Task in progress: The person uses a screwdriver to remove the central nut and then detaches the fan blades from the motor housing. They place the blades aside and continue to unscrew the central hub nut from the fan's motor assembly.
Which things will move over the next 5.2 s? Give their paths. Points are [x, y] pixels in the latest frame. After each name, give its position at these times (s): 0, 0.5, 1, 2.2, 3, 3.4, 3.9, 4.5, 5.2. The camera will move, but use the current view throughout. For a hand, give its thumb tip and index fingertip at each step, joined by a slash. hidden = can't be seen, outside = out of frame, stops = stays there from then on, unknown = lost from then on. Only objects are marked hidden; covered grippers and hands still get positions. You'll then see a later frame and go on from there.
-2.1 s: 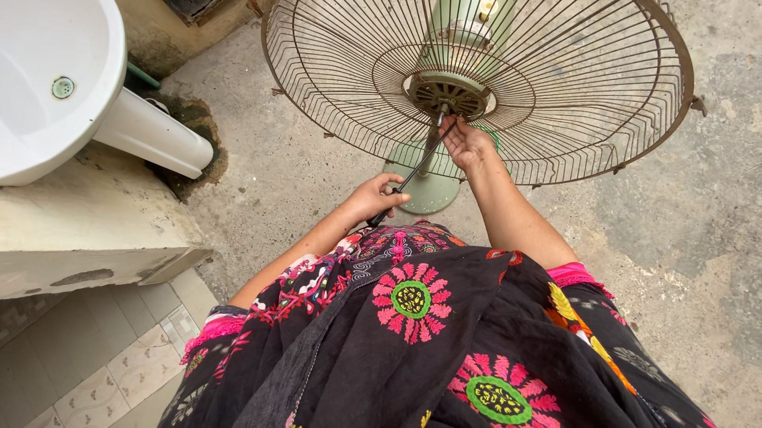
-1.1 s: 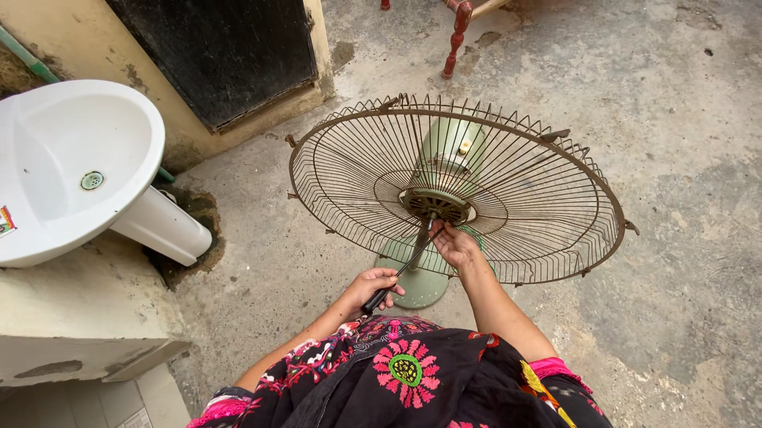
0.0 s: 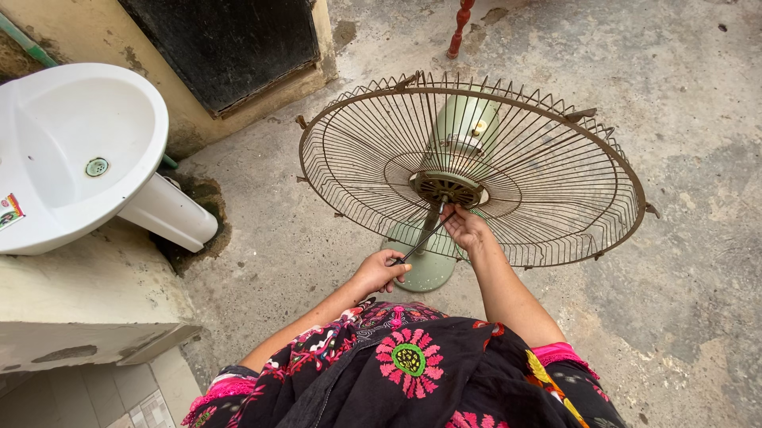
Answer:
long black-handled screwdriver: [416, 246] [418, 242] [416, 240] [399, 239] [357, 274] [313, 336] outside outside outside
small metal screw: hidden hidden hidden hidden hidden [285, 292] outside outside outside
left hand: [406, 266]/[404, 260] [407, 266]/[405, 255] [404, 263]/[402, 250] [383, 265]/[383, 252] [363, 318]/[361, 309] [341, 378]/[337, 366] outside outside outside
right hand: [456, 203]/[451, 204] [455, 202]/[451, 203] [459, 204]/[454, 203] [454, 204]/[446, 203] [370, 209]/[363, 213] [289, 272]/[278, 282] outside outside outside

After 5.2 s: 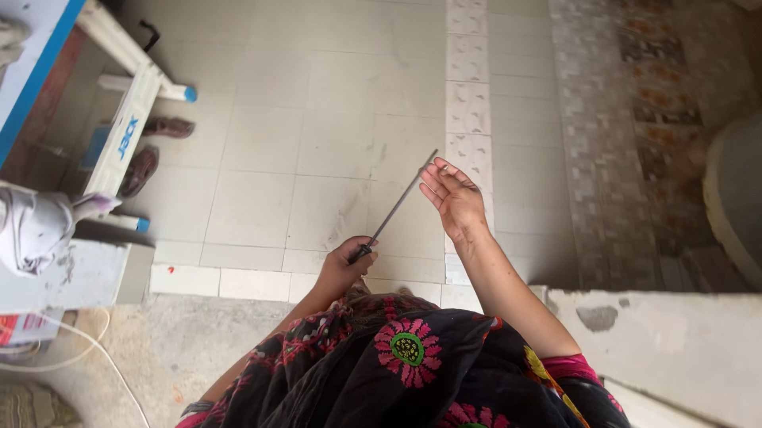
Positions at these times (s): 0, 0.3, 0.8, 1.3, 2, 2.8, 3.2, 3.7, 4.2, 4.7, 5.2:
long black-handled screwdriver: [393, 209] [317, 154] [178, 58] [106, 46] [39, 14] [67, 35] [91, 61] [216, 144] [308, 215] [364, 303] [395, 417]
small metal screw: [443, 168] [350, 113] [197, 10] outside outside outside outside hidden hidden hidden hidden
left hand: [374, 257]/[375, 245] [320, 200]/[318, 191] [198, 99]/[197, 97] [135, 75]/[132, 77] [69, 28]/[71, 36] [95, 44]/[97, 55] [125, 68]/[124, 80] [254, 143]/[244, 156] [337, 184]/[336, 193] [376, 262]/[374, 268] [401, 367]/[399, 367]
right hand: [444, 169]/[437, 163] [356, 120]/[350, 118] [219, 29]/[215, 33] [120, 10]/[119, 16] [63, 3]/[61, 2] [81, 21]/[60, 0] [88, 25]/[86, 40] [159, 126]/[161, 136] [249, 238]/[257, 246] [327, 361]/[336, 365] outside

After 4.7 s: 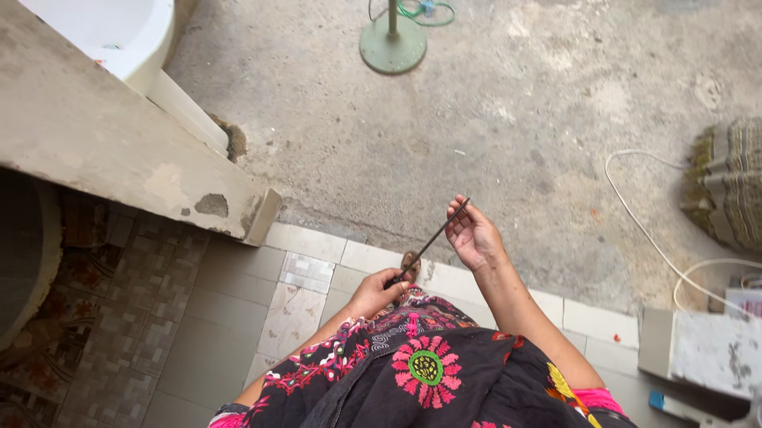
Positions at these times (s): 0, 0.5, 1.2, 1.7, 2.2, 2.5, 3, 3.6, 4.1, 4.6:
long black-handled screwdriver: [425, 247] [414, 151] [400, 39] outside outside outside outside outside stops
left hand: [407, 285]/[409, 280] [402, 185]/[403, 187] [383, 64]/[384, 69] [395, 5]/[394, 3] outside outside outside outside outside outside
right hand: [468, 202]/[460, 197] [456, 87]/[445, 92] outside outside outside outside outside outside outside outside

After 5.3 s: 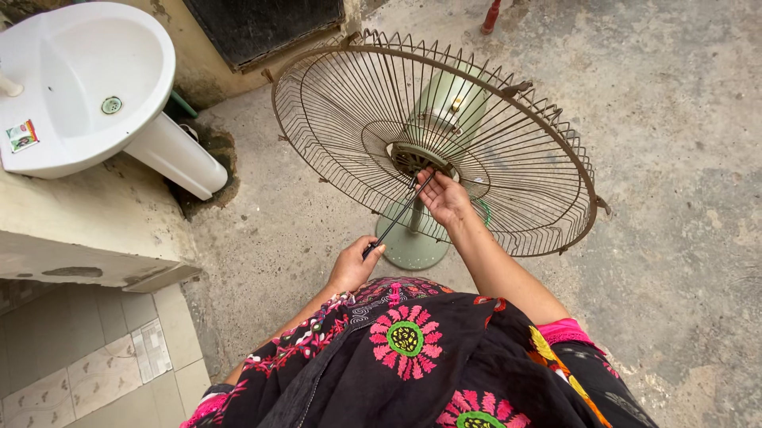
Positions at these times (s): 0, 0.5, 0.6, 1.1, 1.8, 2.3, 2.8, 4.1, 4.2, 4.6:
long black-handled screwdriver: [398, 216] [401, 216] [401, 216] [401, 222] [401, 215] [401, 211] [398, 207] [398, 227] [395, 232] [400, 228]
left hand: [383, 249]/[376, 242] [388, 249]/[381, 244] [389, 246]/[390, 248] [386, 236]/[400, 243] [388, 252]/[377, 238] [377, 230]/[395, 237] [385, 255]/[369, 222] [383, 255]/[383, 248] [380, 253]/[385, 250] [386, 258]/[378, 245]
right hand: [439, 173]/[428, 169] [439, 171]/[429, 169] [438, 169]/[428, 168] [438, 161]/[429, 160] [440, 162]/[432, 160] [440, 153]/[431, 152] [440, 154]/[432, 153] [437, 175]/[432, 175] stops

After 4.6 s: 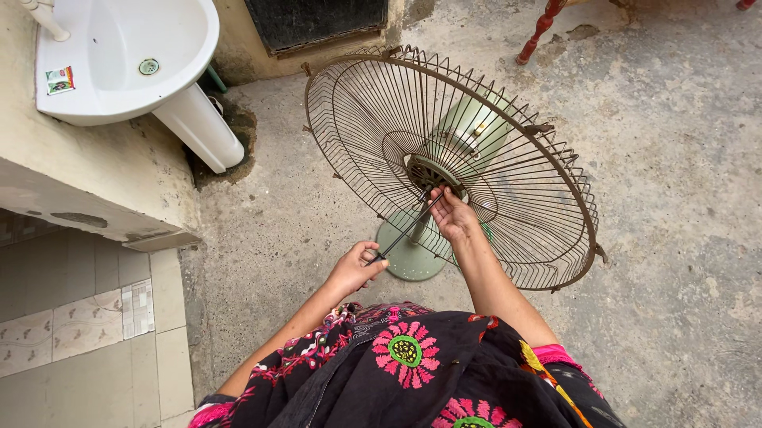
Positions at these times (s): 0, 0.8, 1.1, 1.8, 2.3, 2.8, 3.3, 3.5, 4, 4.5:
left hand: [384, 260]/[378, 246] [373, 253]/[388, 263] [377, 267]/[366, 242] [369, 249]/[375, 257] [375, 257]/[368, 239] [379, 255]/[383, 249] [380, 254]/[382, 242] [374, 247]/[383, 242] [388, 262]/[386, 250] [382, 254]/[380, 240]

